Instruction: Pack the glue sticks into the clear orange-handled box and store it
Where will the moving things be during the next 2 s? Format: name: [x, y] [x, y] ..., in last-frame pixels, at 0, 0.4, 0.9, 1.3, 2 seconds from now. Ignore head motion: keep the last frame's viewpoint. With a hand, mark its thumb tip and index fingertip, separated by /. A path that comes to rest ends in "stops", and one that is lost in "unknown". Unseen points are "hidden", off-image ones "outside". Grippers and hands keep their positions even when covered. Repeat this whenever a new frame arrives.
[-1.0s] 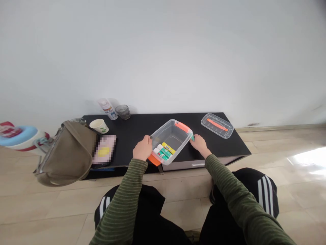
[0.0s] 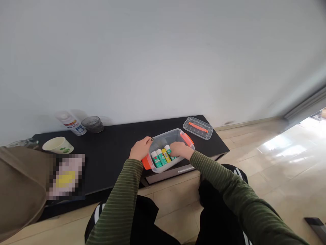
clear lid with orange handle: [198, 127] [198, 127] [198, 128] [199, 124] [173, 134]
green glue stick: [170, 152] [180, 146] stops
left hand: [151, 140]/[153, 143] [153, 138]/[153, 140] [145, 134]/[148, 138] [141, 138]/[144, 140] [148, 143]/[149, 146]
right hand: [168, 149]/[170, 143] [204, 132]/[201, 132] [208, 141]/[206, 141] [213, 128]/[214, 126] [190, 125]/[188, 125]

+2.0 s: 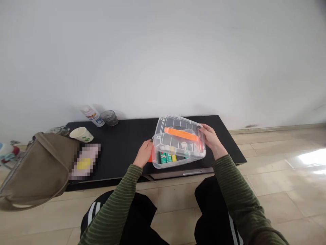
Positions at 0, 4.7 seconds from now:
clear plastic box with orange latches: [178, 151] [175, 186]
clear lid with orange handle: [180, 135] [176, 182]
cabinet drawer with metal handle: [191, 173] [198, 200]
left hand: [154, 141]/[155, 144] [157, 205]/[162, 199]

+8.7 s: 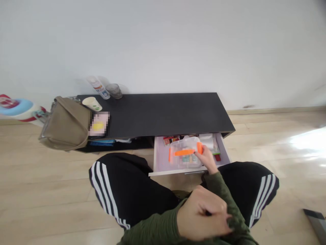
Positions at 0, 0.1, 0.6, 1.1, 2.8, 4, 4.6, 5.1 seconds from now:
clear plastic box with orange latches: [185, 154] [196, 154] [204, 134] [178, 116] [171, 109] [163, 106] [161, 108] [159, 105]
clear lid with orange handle: [184, 152] [195, 152] [204, 130] [178, 110] [205, 99] [204, 108] stops
green glue stick: hidden hidden [163, 102] [163, 102] [163, 102] hidden [152, 95] [175, 118]
green glue stick: hidden hidden [167, 104] [167, 104] [167, 104] hidden [158, 94] [178, 116]
cabinet drawer with metal handle: [192, 171] [192, 171] [189, 154] [188, 143] stops
white glue stick cap: hidden hidden hidden hidden hidden hidden [152, 98] [172, 112]
right hand: [196, 150]/[198, 148] [205, 151]/[208, 148] [223, 131]/[225, 128] [193, 110]/[194, 111] [214, 107]/[214, 104] [158, 120]/[158, 117] [160, 110]/[158, 99] [178, 128]/[176, 117]

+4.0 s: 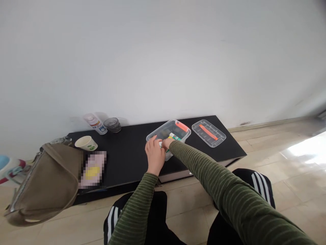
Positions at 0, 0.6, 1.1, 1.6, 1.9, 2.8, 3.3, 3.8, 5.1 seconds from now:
yellow glue stick: [171, 138] [171, 138] [171, 138] [171, 138] [171, 138] [182, 144] [190, 149] [206, 145] [200, 137]
green glue stick: hidden [163, 134] [192, 157] [197, 142] [194, 141] hidden hidden [200, 141] [200, 141]
green glue stick: hidden [166, 129] [191, 151] [200, 141] [197, 140] [194, 138] stops
green glue stick: [176, 137] [176, 137] [176, 137] [176, 137] [176, 137] [184, 142] [189, 144] [202, 141] [197, 135]
white glue stick cap: hidden [157, 131] [182, 146] [188, 146] [191, 146] hidden hidden [190, 149] [190, 149]
white glue stick cap: hidden [162, 126] hidden hidden hidden hidden hidden [191, 143] [191, 143]
white glue stick cap: [173, 134] [173, 134] [173, 134] [173, 134] [173, 134] [179, 138] [183, 141] [182, 143] hidden
yellow glue stick cap: [176, 136] [176, 136] [176, 136] [176, 136] [176, 136] hidden hidden [187, 145] [188, 153]
left hand: [160, 149]/[162, 141] [152, 138]/[152, 133] [183, 145]/[182, 147] [192, 151]/[188, 151] [191, 151]/[189, 146] [186, 153]/[185, 146] [185, 141]/[186, 145] [188, 144]/[186, 146] [186, 157]/[182, 146]
right hand: [163, 152]/[162, 148] [168, 143]/[164, 131] [191, 163]/[186, 151] [198, 150]/[199, 140] [195, 148]/[196, 137] unknown

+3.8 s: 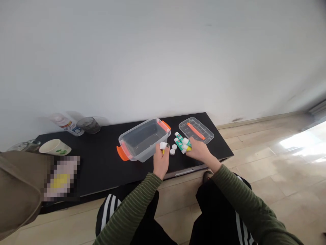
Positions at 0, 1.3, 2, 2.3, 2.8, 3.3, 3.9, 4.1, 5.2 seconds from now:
yellow glue stick: [188, 148] [183, 139] stops
green glue stick: [187, 143] [183, 136] [186, 137] stops
white glue stick cap: [173, 152] [173, 152] [173, 152] [173, 152] [173, 152] [172, 152] [171, 146] [168, 142] [171, 142]
white glue stick cap: [163, 146] hidden [168, 150] [169, 146] stops
yellow glue stick cap: [164, 152] [170, 158] hidden hidden hidden hidden hidden hidden hidden
left hand: [170, 148]/[168, 149] [170, 160]/[167, 147] [165, 154]/[167, 144] [170, 165]/[174, 156] [161, 136]/[163, 155] [173, 154]/[171, 152] [172, 148]/[169, 146] [168, 142]/[168, 142] [171, 142]/[171, 140]
right hand: [186, 152]/[188, 144] [186, 142]/[182, 138] [188, 150]/[184, 148] [188, 163]/[183, 165] [190, 135]/[191, 156] [183, 149]/[187, 153] [182, 149]/[184, 149] [183, 150]/[185, 149] [180, 155]/[179, 154]

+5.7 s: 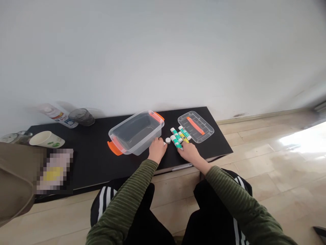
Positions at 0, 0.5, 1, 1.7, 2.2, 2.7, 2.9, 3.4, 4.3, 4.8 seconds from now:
yellow glue stick: [184, 138] [182, 136] [180, 139] [180, 139] [180, 139] [180, 139] [180, 139] [180, 139] [179, 138] [173, 143]
green glue stick: [177, 144] [172, 148] stops
green glue stick: [185, 133] [185, 133] [182, 132] [176, 141] [174, 146] [173, 147] [175, 143] [187, 134] stops
white glue stick cap: [168, 140] [167, 138] [165, 138] [162, 138] [166, 140] [166, 141] [168, 138] [183, 131] stops
yellow glue stick cap: hidden hidden hidden hidden hidden hidden hidden [165, 145] [165, 137] [166, 137]
left hand: [165, 144]/[162, 142] [165, 141]/[163, 138] [165, 142]/[164, 137] [159, 134]/[162, 134] [163, 135]/[165, 135] [166, 138]/[167, 139] [167, 135]/[169, 135] [164, 146]/[165, 145] [165, 137]/[165, 137] [166, 137]/[164, 137]
right hand: [179, 149]/[182, 147] [181, 137]/[183, 137] [185, 136]/[186, 134] [179, 147]/[178, 142] [177, 152]/[175, 146] [175, 151]/[172, 146] [176, 148]/[172, 145] [189, 138]/[191, 137] [181, 141]/[182, 141] [176, 148]/[174, 143]

